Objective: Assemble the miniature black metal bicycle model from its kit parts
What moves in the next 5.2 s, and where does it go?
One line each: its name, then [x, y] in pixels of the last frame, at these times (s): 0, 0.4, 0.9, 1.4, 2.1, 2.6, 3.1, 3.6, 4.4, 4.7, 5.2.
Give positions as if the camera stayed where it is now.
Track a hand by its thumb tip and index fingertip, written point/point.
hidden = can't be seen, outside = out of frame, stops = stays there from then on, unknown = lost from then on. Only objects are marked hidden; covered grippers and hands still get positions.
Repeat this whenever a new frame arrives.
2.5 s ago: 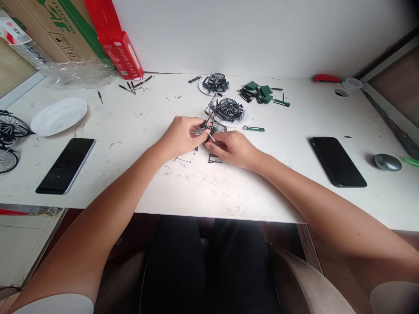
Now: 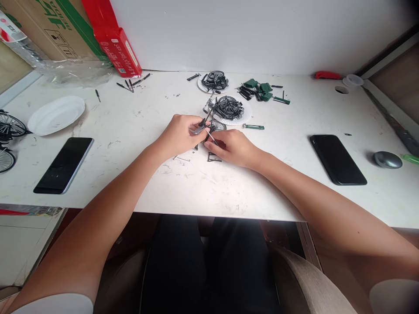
miniature black bicycle frame: [208, 120] [208, 121] [208, 121] [208, 121] [207, 121] [208, 121] [208, 119] [206, 120] [207, 105] [205, 107] [204, 107]
small black screwdriver: [215, 141] [215, 141] [215, 141] [215, 141] [215, 141] [216, 140] [217, 138] [217, 136] [223, 135] [227, 123] [223, 121]
left hand: [211, 132]/[208, 131] [212, 132]/[208, 131] [212, 132]/[207, 133] [212, 132]/[206, 135] [211, 132]/[207, 133] [213, 132]/[205, 135] [211, 132]/[208, 132] [209, 131]/[207, 132] [200, 111]/[202, 110] [200, 106]/[202, 110] [205, 118]/[209, 110]
right hand: [207, 144]/[217, 149] [207, 144]/[217, 149] [207, 144]/[217, 149] [207, 144]/[218, 149] [207, 144]/[217, 149] [207, 140]/[218, 150] [207, 138]/[218, 149] [208, 138]/[216, 146] [211, 132]/[218, 142] [217, 119]/[228, 134] [213, 122]/[224, 130]

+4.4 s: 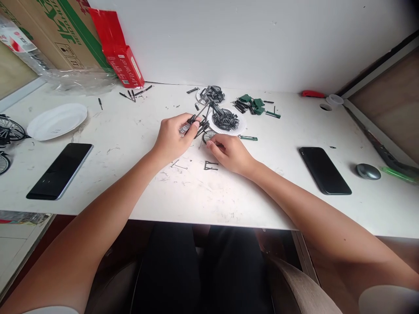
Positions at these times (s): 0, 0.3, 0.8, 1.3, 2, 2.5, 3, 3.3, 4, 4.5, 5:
miniature black bicycle frame: [204, 118] [203, 119] [202, 120] [201, 118] [200, 115] [180, 102] [177, 103] [177, 104] [172, 103] [167, 102] [166, 97]
small black screwdriver: [219, 145] [223, 135] [219, 132] [215, 130] [221, 125] [210, 145] [209, 147] [205, 161] stops
miniature spoked bicycle wheel: [210, 138] [210, 137] [212, 138] [211, 136] [213, 136] [208, 137] [209, 137] [209, 137] [207, 137] [201, 151] [201, 151]
left hand: [198, 123]/[200, 122] [198, 118]/[200, 122] [203, 129]/[206, 122] [203, 127]/[205, 119] [203, 130]/[204, 122] [188, 112]/[184, 108] [186, 112]/[183, 109] [185, 113]/[182, 110] [175, 115]/[176, 110] [174, 112]/[171, 108] [175, 109]/[171, 107]
right hand: [208, 142]/[214, 151] [214, 131]/[223, 145] [210, 133]/[220, 141] [216, 129]/[219, 139] [221, 126]/[220, 135] [206, 145]/[204, 146] [205, 147]/[203, 138] [205, 150]/[201, 131] [221, 139]/[209, 137] [220, 135]/[209, 133] [237, 123]/[242, 110]

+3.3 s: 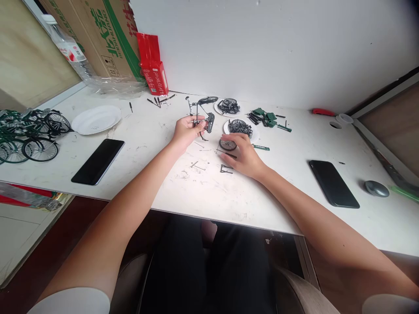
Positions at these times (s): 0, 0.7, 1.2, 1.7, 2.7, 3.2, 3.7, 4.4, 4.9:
miniature black bicycle frame: [201, 113] [196, 112] [193, 111] [192, 107] stops
miniature spoked bicycle wheel: [228, 144] [227, 144] [228, 154] stops
long thin silver pin: [199, 167] [199, 167] [199, 167] [199, 167] [199, 167] [199, 167] [199, 167] [202, 167] [213, 155]
left hand: [208, 122]/[204, 119] [198, 122]/[199, 118] [197, 120]/[195, 116] [198, 118]/[195, 115] [196, 119]/[194, 116] [198, 117]/[195, 115] [199, 117]/[197, 111] [202, 116]/[198, 110] [200, 119]/[198, 112]
right hand: [223, 155]/[220, 138] [237, 147]/[226, 144] [238, 143]/[227, 141] [252, 134]/[257, 123] [230, 156]/[228, 142] [224, 164]/[220, 146] [215, 165]/[211, 162] [206, 171]/[205, 173] [219, 158]/[220, 160]

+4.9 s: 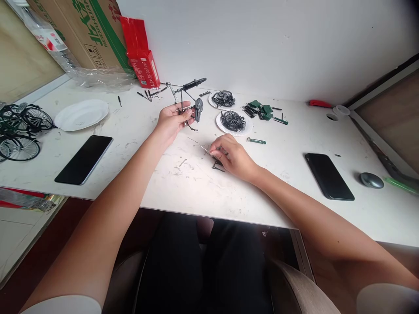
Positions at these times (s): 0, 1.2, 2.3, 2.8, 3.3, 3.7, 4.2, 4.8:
miniature black bicycle frame: [186, 99] [190, 101] [191, 105] [191, 102] [192, 103] [195, 105] [199, 106] [204, 108]
long thin silver pin: [206, 150] hidden [240, 155] [240, 155] hidden hidden hidden hidden
short thin metal axle bolt: [183, 162] [183, 162] hidden hidden [221, 132] [223, 138] [217, 139] [212, 143]
left hand: [192, 112]/[190, 105] [195, 114]/[192, 107] [198, 116]/[192, 112] [197, 116]/[191, 111] [200, 115]/[193, 111] [201, 118]/[195, 112] [206, 119]/[199, 114] [211, 121]/[203, 117]
right hand: [212, 152]/[213, 154] [230, 141]/[222, 146] [180, 202]/[173, 205] [200, 167]/[193, 167] [223, 132]/[222, 136] [222, 133]/[226, 122] [218, 138]/[218, 139] [212, 143]/[214, 144]

